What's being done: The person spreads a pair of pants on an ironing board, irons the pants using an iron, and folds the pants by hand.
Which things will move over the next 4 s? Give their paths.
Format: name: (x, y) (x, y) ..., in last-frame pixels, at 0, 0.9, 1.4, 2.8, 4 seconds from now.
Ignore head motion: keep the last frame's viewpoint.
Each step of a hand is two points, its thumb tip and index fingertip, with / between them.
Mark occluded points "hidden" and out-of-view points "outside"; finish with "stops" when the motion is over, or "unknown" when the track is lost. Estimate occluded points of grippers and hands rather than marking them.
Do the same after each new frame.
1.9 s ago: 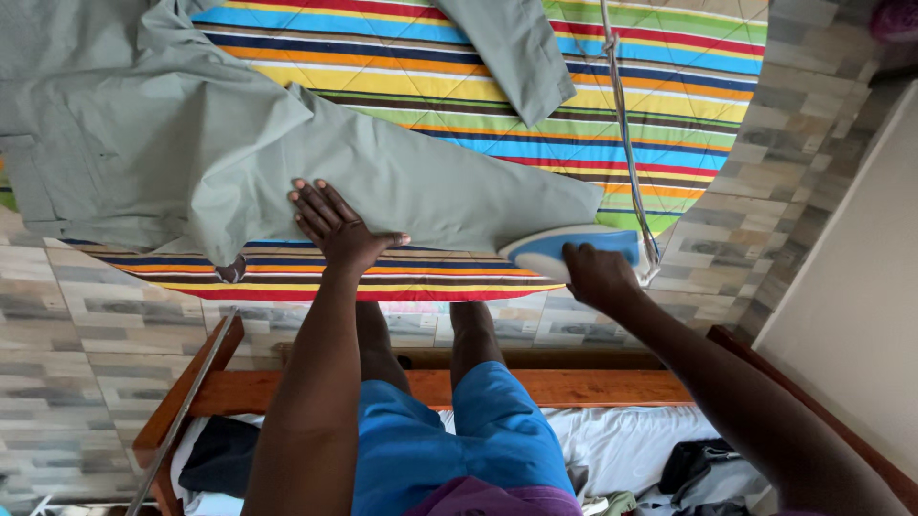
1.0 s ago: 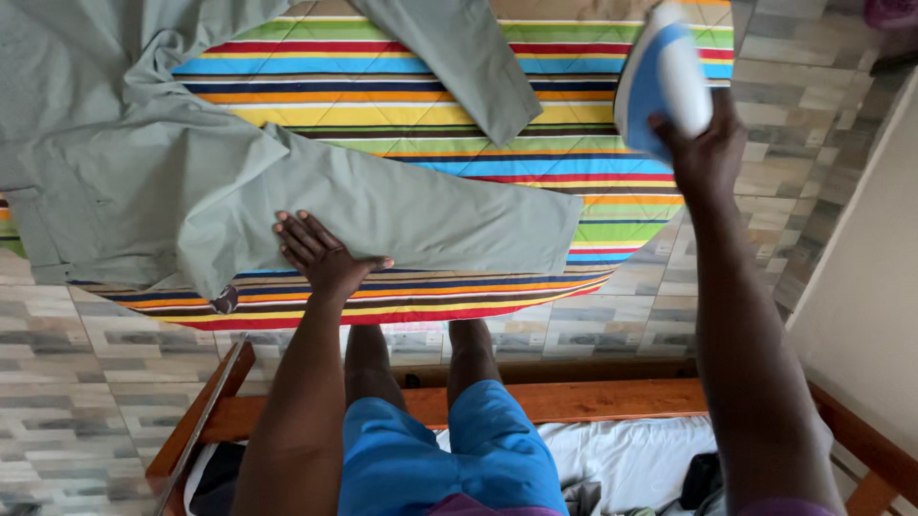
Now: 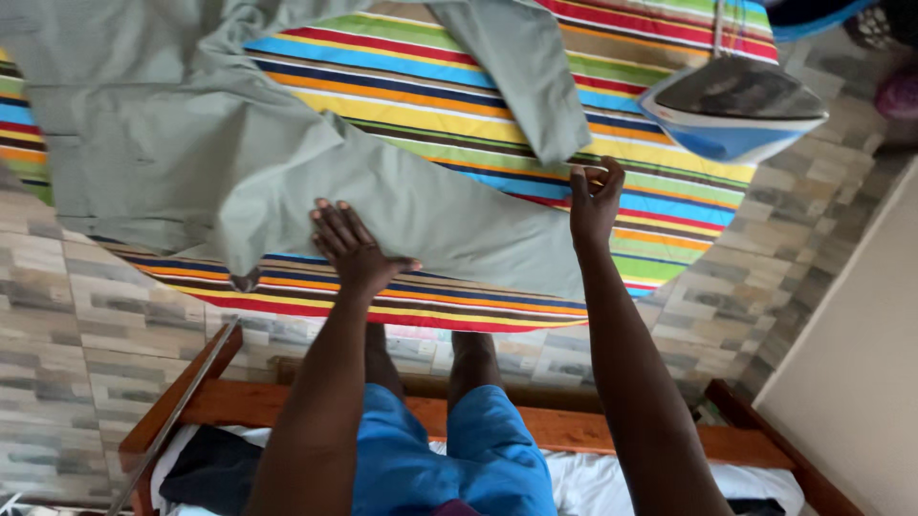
gray-green pants: (280, 132) (241, 94) (215, 118) (310, 131) (325, 159)
left hand: (421, 262)/(336, 204) (101, 255)/(114, 257) (66, 237)/(35, 247) (184, 201)/(190, 164) (257, 24)/outside
right hand: (577, 172)/(602, 161) (524, 233)/(547, 214) (539, 300)/(546, 291) (725, 234)/(729, 192) (655, 223)/(659, 237)

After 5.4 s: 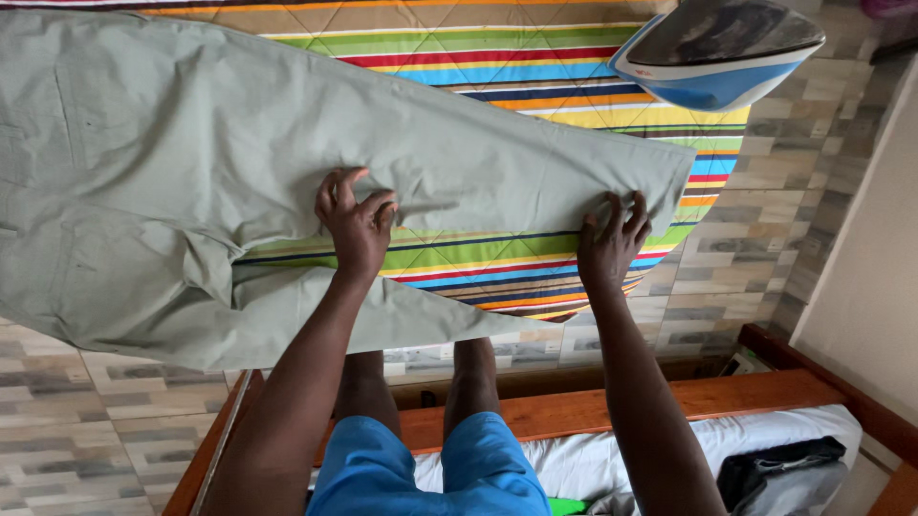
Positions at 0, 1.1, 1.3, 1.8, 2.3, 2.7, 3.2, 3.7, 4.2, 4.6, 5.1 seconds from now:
blue and white iron: (716, 54) (699, 62) (651, 48) (514, 190) (481, 165) (481, 179) (579, 198) (504, 182) (450, 157) (582, 177) (633, 180)
left hand: (396, 210)/(393, 199) (479, 336)/(492, 293) (368, 227)/(357, 196) (403, 215)/(308, 152) (393, 227)/(303, 155) (389, 226)/(294, 157) stops
right hand: (589, 215)/(609, 193) (684, 111)/(734, 71) (642, 98)/(668, 72) (493, 207)/(520, 189) (458, 177)/(490, 163) (462, 193)/(495, 177) (561, 206)/(595, 194) (482, 204)/(499, 182) (429, 178)/(453, 156) (564, 201)/(581, 174) (613, 209)/(629, 184)

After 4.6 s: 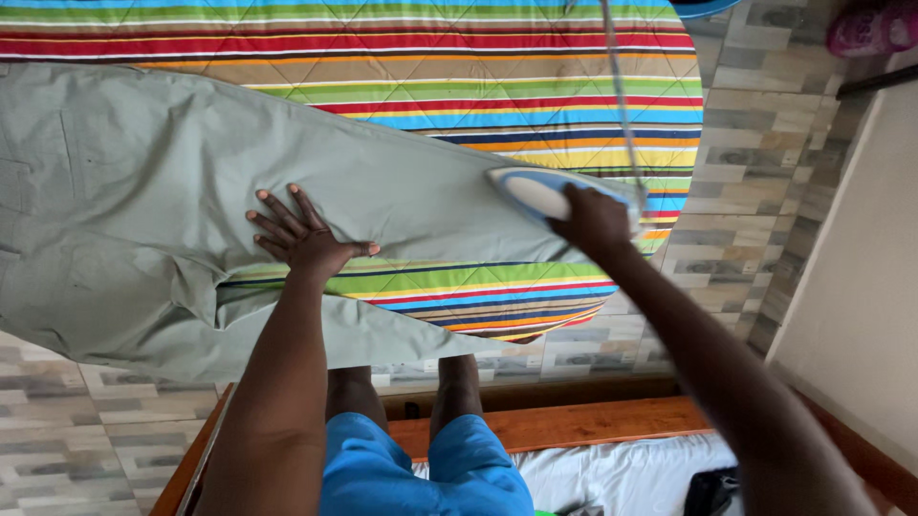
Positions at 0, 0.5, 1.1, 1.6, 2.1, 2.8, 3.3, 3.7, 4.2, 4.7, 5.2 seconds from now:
blue and white iron: (564, 201) (609, 203) (469, 222) (544, 261) (621, 236) (556, 224) (409, 200) (322, 169) (250, 164) (387, 226) (410, 245)
left hand: (378, 246)/(287, 184) (380, 243)/(289, 185) (380, 247)/(290, 187) (382, 251)/(293, 189) (389, 247)/(297, 187) (394, 248)/(307, 188) (376, 255)/(300, 197) (360, 280)/(343, 255) (285, 259)/(295, 263) (274, 265)/(275, 272) (268, 262)/(273, 269)
right hand: (547, 223)/(562, 198) (592, 231)/(606, 207) (457, 241)/(473, 222) (527, 281)/(546, 260) (602, 248)/(635, 231) (543, 249)/(558, 228) (404, 215)/(426, 190) (318, 193)/(335, 166) (244, 182)/(266, 153) (378, 249)/(389, 220) (407, 272)/(419, 243)

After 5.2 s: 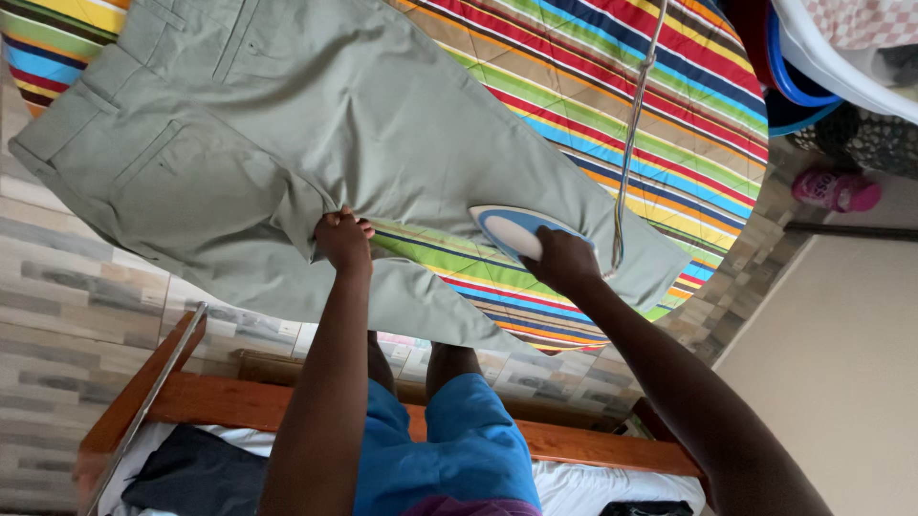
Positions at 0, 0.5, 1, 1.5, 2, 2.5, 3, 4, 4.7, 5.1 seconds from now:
blue and white iron: (532, 238) (438, 204) (419, 201) (502, 225) (440, 176) (387, 160) (383, 193) (481, 183) (354, 60) (275, 9)
left hand: (347, 207)/(350, 216) (340, 208)/(350, 213) (333, 206)/(349, 215) (335, 203)/(333, 214) (299, 171)/(286, 162) (284, 165)/(262, 157) (279, 192)/(279, 192) (357, 181)/(319, 117) (357, 189)/(312, 124) (341, 179)/(308, 127)
right hand: (522, 261)/(538, 239) (424, 226)/(439, 211) (414, 215)/(421, 203) (490, 238)/(515, 222) (432, 191)/(457, 174) (381, 184)/(392, 165) (373, 216)/(389, 198) (468, 198)/(492, 180) (340, 70)/(373, 49) (264, 23)/outside

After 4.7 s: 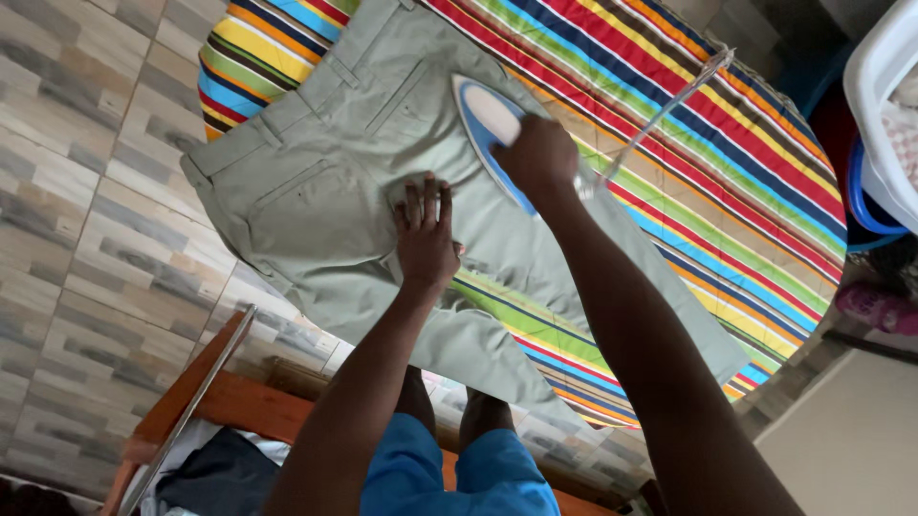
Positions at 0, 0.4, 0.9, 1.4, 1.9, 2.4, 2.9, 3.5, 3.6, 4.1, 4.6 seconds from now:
blue and white iron: (503, 139) (448, 81) (539, 213) (537, 211) (533, 198) (540, 184) (527, 176) (468, 90) (456, 82) (484, 105) (472, 156)
left hand: (463, 246)/(444, 183) (450, 234)/(438, 183) (450, 145)/(414, 82) (427, 104)/(416, 83) (455, 111)/(465, 104) (462, 88)/(459, 121) (439, 97)/(442, 92) (406, 130)/(411, 85) (405, 133)/(411, 87) (398, 145)/(391, 88) (364, 209)/(329, 167)
right hand: (490, 146)/(522, 133) (436, 92)/(466, 74) (530, 229)/(556, 215) (527, 230)/(553, 222) (523, 217)/(548, 212) (527, 197)/(554, 207) (515, 194)/(544, 191) (455, 99)/(488, 88) (450, 88)/(480, 73) (473, 116)/(506, 101) (463, 178)/(484, 155)

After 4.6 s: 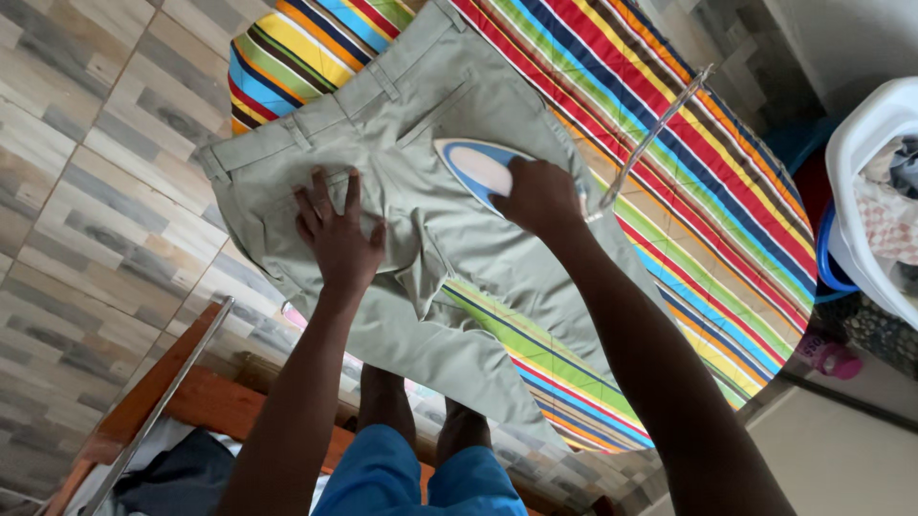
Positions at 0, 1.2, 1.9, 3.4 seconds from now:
blue and white iron: (502, 176) (411, 114) (406, 70) (783, 332)
left hand: (384, 216)/(355, 169) (391, 218)/(316, 173) (391, 225)/(316, 174) (365, 214)/(286, 156)
right hand: (491, 197)/(513, 177) (396, 131)/(417, 105) (389, 86)/(415, 52) (765, 352)/(782, 345)

